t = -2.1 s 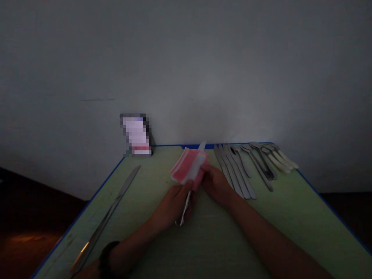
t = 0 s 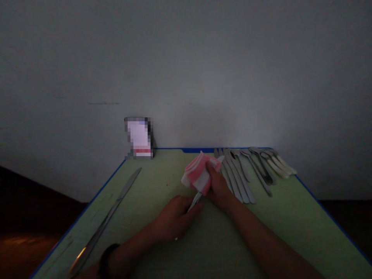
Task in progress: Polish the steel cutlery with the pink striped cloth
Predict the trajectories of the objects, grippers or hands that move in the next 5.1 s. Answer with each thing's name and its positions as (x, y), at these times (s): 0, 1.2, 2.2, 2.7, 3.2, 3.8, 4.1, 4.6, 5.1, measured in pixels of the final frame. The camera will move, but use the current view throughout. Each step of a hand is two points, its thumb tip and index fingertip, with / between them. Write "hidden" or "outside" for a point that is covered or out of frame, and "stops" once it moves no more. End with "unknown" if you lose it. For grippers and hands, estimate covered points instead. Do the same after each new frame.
pink striped cloth: hidden (213, 169) (214, 168) (209, 167) (197, 171) (208, 166) (207, 167) (193, 172) (192, 172)
steel table knife: (201, 194) (207, 195) (211, 194) (210, 185) (205, 178) (212, 173) (212, 170) (203, 168) (203, 166)
left hand: (203, 205)/(197, 222) (202, 237)/(192, 230) (205, 244)/(216, 263) (206, 218)/(211, 226) (203, 205)/(207, 215) (199, 201)/(192, 222) (203, 203)/(200, 217) (199, 197)/(196, 212) (199, 194)/(194, 217)

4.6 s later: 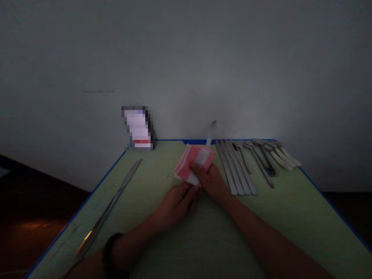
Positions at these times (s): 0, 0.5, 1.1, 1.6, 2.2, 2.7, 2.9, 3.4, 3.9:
pink striped cloth: (194, 163) (192, 163) (191, 163) (194, 162) (193, 164) (193, 165) (192, 166) (192, 167) (190, 171)
steel table knife: (204, 159) (203, 157) (200, 156) (202, 160) (202, 158) (201, 160) (200, 159) (200, 157) (196, 159)
left hand: (199, 187)/(196, 202) (200, 185)/(195, 207) (198, 180)/(194, 200) (199, 185)/(196, 201) (201, 186)/(194, 207) (200, 184)/(198, 203) (199, 184)/(198, 205) (197, 186)/(194, 207) (146, 145)/(123, 128)
right hand: (193, 165)/(192, 170) (194, 164)/(193, 174) (196, 163)/(194, 176) (201, 160)/(198, 173) (196, 164)/(195, 173) (194, 165)/(194, 174) (191, 168)/(192, 176) (193, 167)/(194, 178) (190, 168)/(192, 180)

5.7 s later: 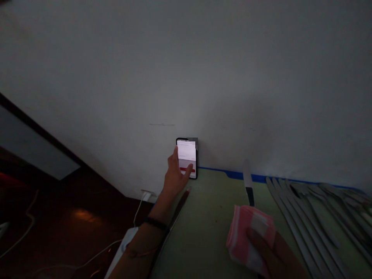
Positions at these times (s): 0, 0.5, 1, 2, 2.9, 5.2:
pink striped cloth: (250, 236) (250, 237) (250, 237) (250, 239) (256, 226) (257, 200)
steel table knife: (252, 210) (252, 211) (252, 211) (252, 216) (262, 224) (266, 203)
left hand: (192, 167)/(176, 149) (192, 165)/(178, 146) (193, 165)/(182, 147) (191, 158)/(180, 150) (217, 210)/(216, 207) (260, 245)/(256, 265)
right hand: (252, 232)/(247, 228) (251, 232)/(247, 226) (251, 234)/(248, 226) (251, 234)/(248, 230) (260, 220)/(250, 227) (262, 203)/(255, 223)

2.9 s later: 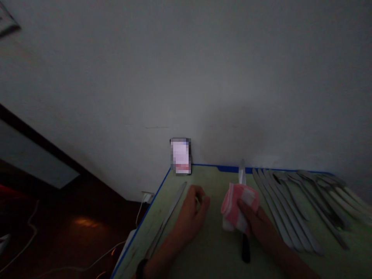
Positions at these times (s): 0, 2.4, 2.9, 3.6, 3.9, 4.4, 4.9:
pink striped cloth: (239, 207) (238, 186) (238, 188) (266, 170) (237, 196) (241, 190) (290, 172)
steel table knife: (244, 205) (245, 188) (244, 184) (258, 192) (248, 187) (248, 184) (267, 211)
left hand: (206, 197)/(206, 195) (240, 220)/(238, 237) (241, 229)/(242, 243) (238, 220)/(236, 237) (239, 222)/(235, 232) (242, 222)/(236, 244) (251, 248)/(238, 264)
right hand: (240, 201)/(235, 209) (242, 187)/(237, 205) (241, 185)/(240, 199) (268, 172)/(263, 193) (242, 194)/(236, 206) (248, 189)/(244, 203) (303, 169)/(285, 170)

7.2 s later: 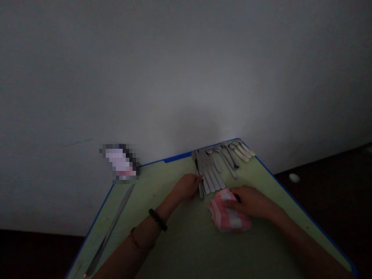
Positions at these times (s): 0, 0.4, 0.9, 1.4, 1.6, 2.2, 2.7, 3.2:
pink striped cloth: (228, 212) (228, 211) (218, 216) (168, 187) (162, 189) (155, 186) (159, 185) (161, 140)
steel table knife: (112, 228) (112, 228) (112, 228) (112, 228) (112, 228) (114, 219) (125, 207) (125, 170)
left hand: (203, 176)/(198, 190) (199, 180)/(194, 187) (195, 182)/(193, 185) (148, 184)/(148, 186) (134, 194)/(132, 192) (126, 210)/(127, 205) (134, 202)/(135, 205) (136, 172)/(141, 178)
right hand: (226, 204)/(232, 205) (226, 203)/(232, 207) (216, 208)/(222, 208) (171, 183)/(175, 182) (164, 181)/(167, 178) (156, 193)/(156, 183) (163, 188)/(162, 188) (163, 135)/(164, 134)

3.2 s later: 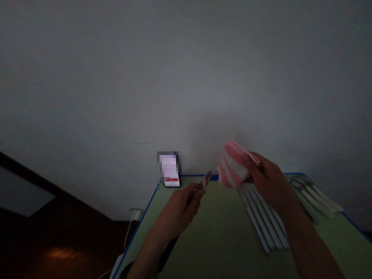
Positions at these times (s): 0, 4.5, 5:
pink striped cloth: (236, 164) (223, 182) (242, 168)
steel table knife: (196, 191) (216, 176) (225, 178)
left hand: (203, 194)/(203, 201) (211, 185)/(214, 183) (199, 198)/(213, 194)
right hand: (245, 161)/(237, 157) (229, 176)/(221, 179) (255, 161)/(244, 160)

